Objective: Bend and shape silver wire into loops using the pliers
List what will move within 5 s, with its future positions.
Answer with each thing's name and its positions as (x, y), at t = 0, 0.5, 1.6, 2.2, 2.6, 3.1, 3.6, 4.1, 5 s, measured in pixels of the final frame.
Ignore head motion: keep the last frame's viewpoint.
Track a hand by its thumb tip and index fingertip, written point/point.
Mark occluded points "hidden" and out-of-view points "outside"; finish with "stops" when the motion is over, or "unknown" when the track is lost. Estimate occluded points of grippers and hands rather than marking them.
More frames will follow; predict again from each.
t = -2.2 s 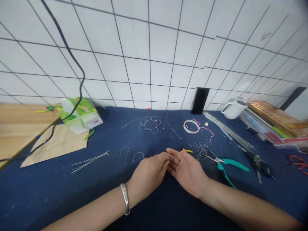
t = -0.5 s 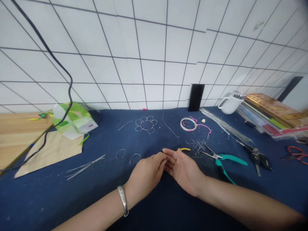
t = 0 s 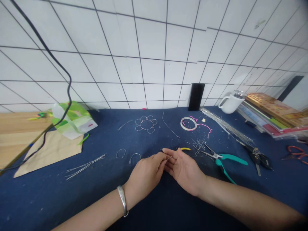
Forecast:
thin straight silver wire: (166, 160) (166, 160) (165, 158) (162, 158) (161, 158) (161, 159) (161, 159) (159, 159) (167, 163)
pinch of tiny beads: hidden hidden hidden hidden hidden hidden (189, 135) (173, 157) (171, 159)
left hand: (162, 161)/(166, 163) (163, 160)/(166, 162) (163, 159)/(167, 158) (162, 161)/(159, 166) (162, 160)/(159, 166) (161, 160)/(159, 167) (161, 161)/(159, 167) (158, 162)/(157, 168) (165, 165)/(163, 171)

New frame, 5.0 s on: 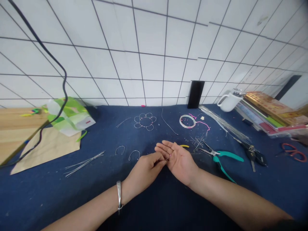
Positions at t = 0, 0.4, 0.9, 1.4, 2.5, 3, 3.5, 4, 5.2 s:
left hand: (164, 162)/(163, 168) (163, 161)/(162, 168) (162, 161)/(161, 168) (162, 161)/(160, 168) (163, 160)/(162, 167) (164, 160)/(166, 165) (165, 160)/(166, 165) (163, 161)/(169, 152) (162, 161)/(164, 165)

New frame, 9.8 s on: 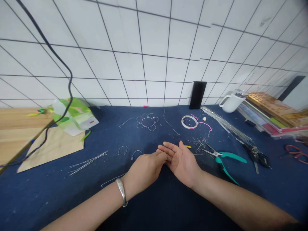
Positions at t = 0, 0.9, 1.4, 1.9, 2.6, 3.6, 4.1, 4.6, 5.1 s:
left hand: (161, 160)/(165, 163) (162, 161)/(166, 163) (162, 161)/(164, 163) (163, 160)/(167, 162) (163, 160)/(168, 161) (168, 160)/(171, 164) (164, 161)/(166, 163) stops

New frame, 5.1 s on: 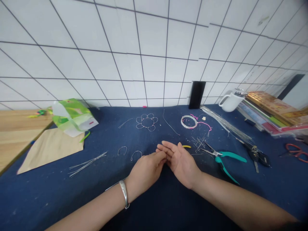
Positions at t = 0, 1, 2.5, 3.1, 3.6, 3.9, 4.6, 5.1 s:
thin straight silver wire: (165, 160) (165, 157) (161, 154) (162, 157) (163, 160) (168, 164) stops
left hand: (163, 159)/(165, 164) (165, 160)/(171, 153) (158, 156)/(158, 164) (160, 158)/(160, 166) (162, 161)/(160, 170) (166, 164)/(163, 172) stops
right hand: (182, 142)/(165, 142) (181, 143)/(166, 146) (191, 124)/(190, 126) (184, 142)/(179, 145) (181, 147)/(171, 151) (184, 144)/(170, 146) (184, 145)/(168, 147) (183, 146)/(168, 147)

